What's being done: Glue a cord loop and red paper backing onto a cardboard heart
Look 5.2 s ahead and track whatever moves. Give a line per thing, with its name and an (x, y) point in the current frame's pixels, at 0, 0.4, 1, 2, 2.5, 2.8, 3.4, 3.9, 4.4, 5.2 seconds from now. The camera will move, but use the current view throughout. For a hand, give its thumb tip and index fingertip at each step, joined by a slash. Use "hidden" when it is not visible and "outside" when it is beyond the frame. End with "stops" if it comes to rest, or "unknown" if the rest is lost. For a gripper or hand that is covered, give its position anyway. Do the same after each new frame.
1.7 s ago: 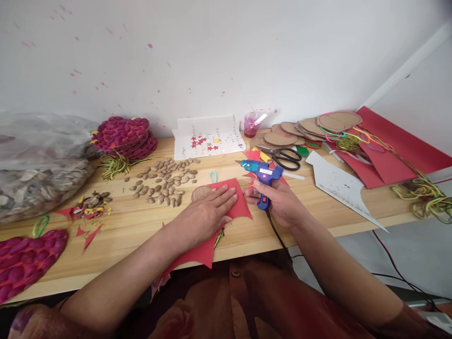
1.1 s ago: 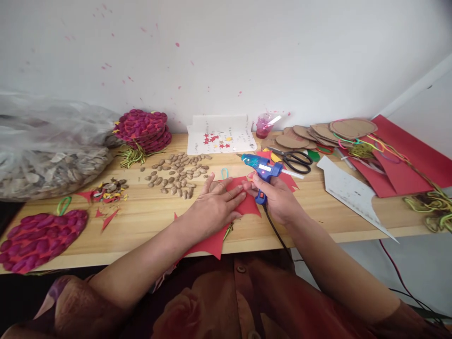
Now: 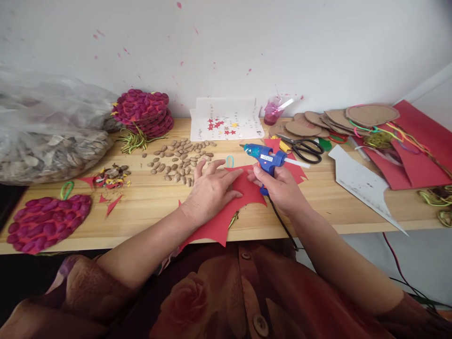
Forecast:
blue hot glue gun: (266, 158) (265, 159) (264, 160) (265, 159) (261, 161) (270, 165) (289, 168) (285, 155) (283, 153) (265, 171)
scalloped red paper piece: (225, 216) (224, 217) (226, 219) (226, 215) (226, 217) (226, 216) (227, 209) (228, 209) (228, 209) (230, 204)
left hand: (239, 191)/(242, 173) (239, 198)/(242, 173) (236, 212)/(243, 197) (240, 201)/(242, 183) (240, 201)/(243, 182) (240, 201)/(240, 184) (234, 193)/(236, 178) (234, 193)/(232, 160) (232, 192)/(234, 179) (232, 191)/(234, 191)
right hand: (254, 167)/(252, 172) (252, 167)/(252, 171) (253, 168)/(251, 174) (252, 167)/(252, 172) (247, 169)/(249, 171) (256, 172)/(255, 173) (277, 173)/(273, 175) (274, 160)/(269, 162) (273, 163)/(265, 165) (258, 180)/(274, 197)

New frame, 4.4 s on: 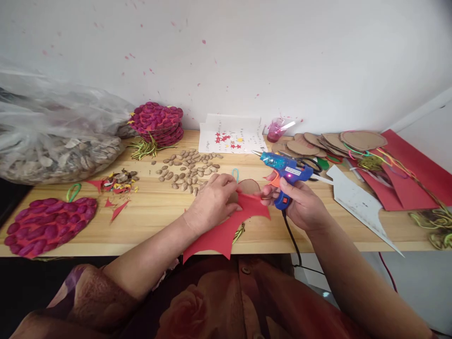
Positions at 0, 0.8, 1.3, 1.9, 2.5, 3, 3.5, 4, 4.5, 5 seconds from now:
blue hot glue gun: (288, 170) (270, 186) (270, 184) (269, 185) (269, 182) (270, 192) (273, 199) (273, 203) (304, 177) (270, 177)
left hand: (237, 204)/(240, 192) (238, 203)/(240, 203) (239, 202)/(239, 205) (239, 204)/(244, 207) (238, 204)/(244, 207) (240, 204)/(245, 208) (239, 206)/(243, 207) (233, 202)/(242, 203) (238, 204)/(237, 180) (242, 203)/(243, 206)
right hand: (279, 179)/(271, 180) (264, 194)/(278, 211) (264, 191)/(281, 208) (264, 193)/(282, 205) (263, 190)/(282, 204) (266, 199)/(282, 212) (268, 207)/(286, 222) (268, 210)/(286, 225) (294, 178)/(286, 191) (265, 178)/(258, 189)

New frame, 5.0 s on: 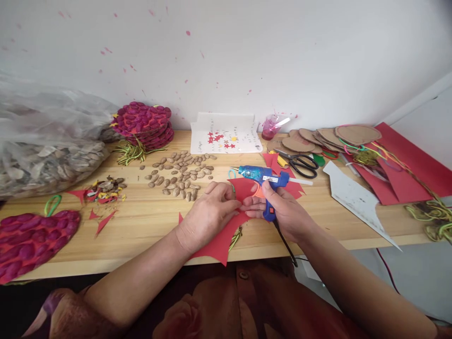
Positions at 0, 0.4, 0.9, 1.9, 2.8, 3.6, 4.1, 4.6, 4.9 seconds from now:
blue hot glue gun: (266, 178) (259, 173) (255, 161) (272, 180) stops
scalloped red paper piece: (232, 221) (233, 222) (232, 224) (232, 223) (234, 225) (230, 227) (231, 227) (229, 208) (234, 228)
left hand: (238, 207)/(240, 209) (237, 208)/(236, 208) (239, 212)/(242, 213) (234, 206)/(242, 200) (231, 245)/(237, 219) (215, 254)/(212, 234) (210, 244)/(205, 242) (218, 206)/(215, 204) (222, 218)/(234, 214)
right hand: (261, 180)/(254, 191) (253, 174)/(250, 186) (248, 163)/(247, 171) (269, 182)/(259, 188) (263, 182)/(258, 186) stops

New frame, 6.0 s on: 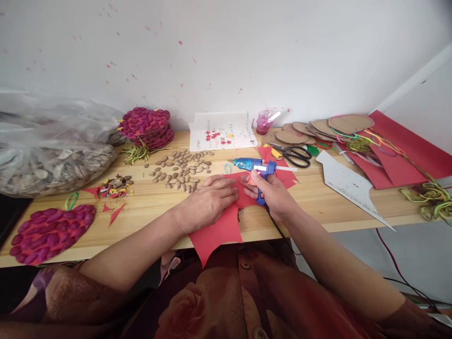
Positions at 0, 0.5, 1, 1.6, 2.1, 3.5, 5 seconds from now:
blue hot glue gun: (259, 169) (258, 169) (259, 168) (301, 199) (272, 201) (265, 202) (272, 210)
scalloped red paper piece: (229, 212) (227, 209) (228, 207) (232, 181) (227, 189) (227, 191) (226, 209)
left hand: (231, 203)/(240, 198) (229, 195)/(241, 186) (227, 193)/(241, 184) (235, 185)/(237, 192) (238, 186)/(233, 187) (231, 185)/(229, 187) (227, 202)/(240, 201)
right hand: (251, 170)/(248, 175) (250, 170)/(248, 175) (250, 168)/(250, 174) (288, 207)/(283, 219) (264, 204)/(264, 220) (255, 209)/(268, 224) (264, 219)/(281, 238)

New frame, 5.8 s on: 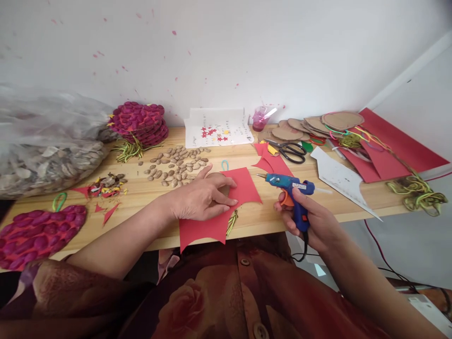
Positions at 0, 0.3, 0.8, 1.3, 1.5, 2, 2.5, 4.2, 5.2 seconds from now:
blue hot glue gun: (295, 188) (296, 183) (268, 163) (261, 162) (261, 162) (261, 163) (261, 162) (286, 171) (273, 165)
scalloped red paper piece: (225, 214) (226, 212) (232, 206) (236, 188) (236, 194) (236, 196) (236, 196) (234, 185) (226, 209)
left hand: (225, 207)/(236, 208) (237, 203)/(243, 193) (247, 224)/(243, 187) (248, 239)/(242, 202) (248, 238)/(247, 208) (242, 202)/(238, 181) (249, 202)/(242, 178) (237, 212)/(246, 213) (230, 187)/(239, 185)
right hand: (290, 188)/(282, 200) (295, 180)/(285, 190) (264, 164)/(256, 168) (255, 161)/(253, 168) (255, 162)/(252, 169) (257, 162)/(252, 166) (256, 162)/(252, 165) (284, 170)/(273, 178) (272, 166)/(259, 174)

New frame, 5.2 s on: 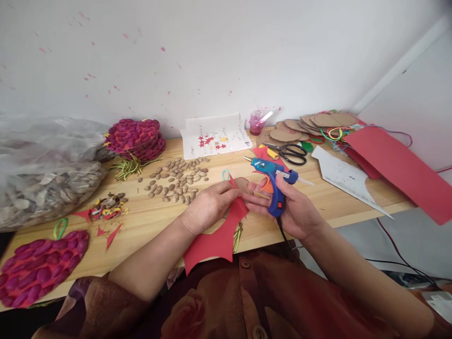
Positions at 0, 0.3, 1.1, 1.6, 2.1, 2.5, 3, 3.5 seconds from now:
blue hot glue gun: (275, 172) (274, 178) (260, 180) (261, 180) (260, 179) (258, 179) (260, 180) (265, 188)
left hand: (232, 198)/(242, 194) (230, 199)/(237, 200) stops
right hand: (274, 174)/(262, 182) (267, 182)/(264, 194) (256, 188)/(267, 202) (256, 188)/(268, 202) (256, 188)/(268, 200) (254, 186)/(267, 198) (256, 189)/(269, 202) (261, 196)/(275, 209)

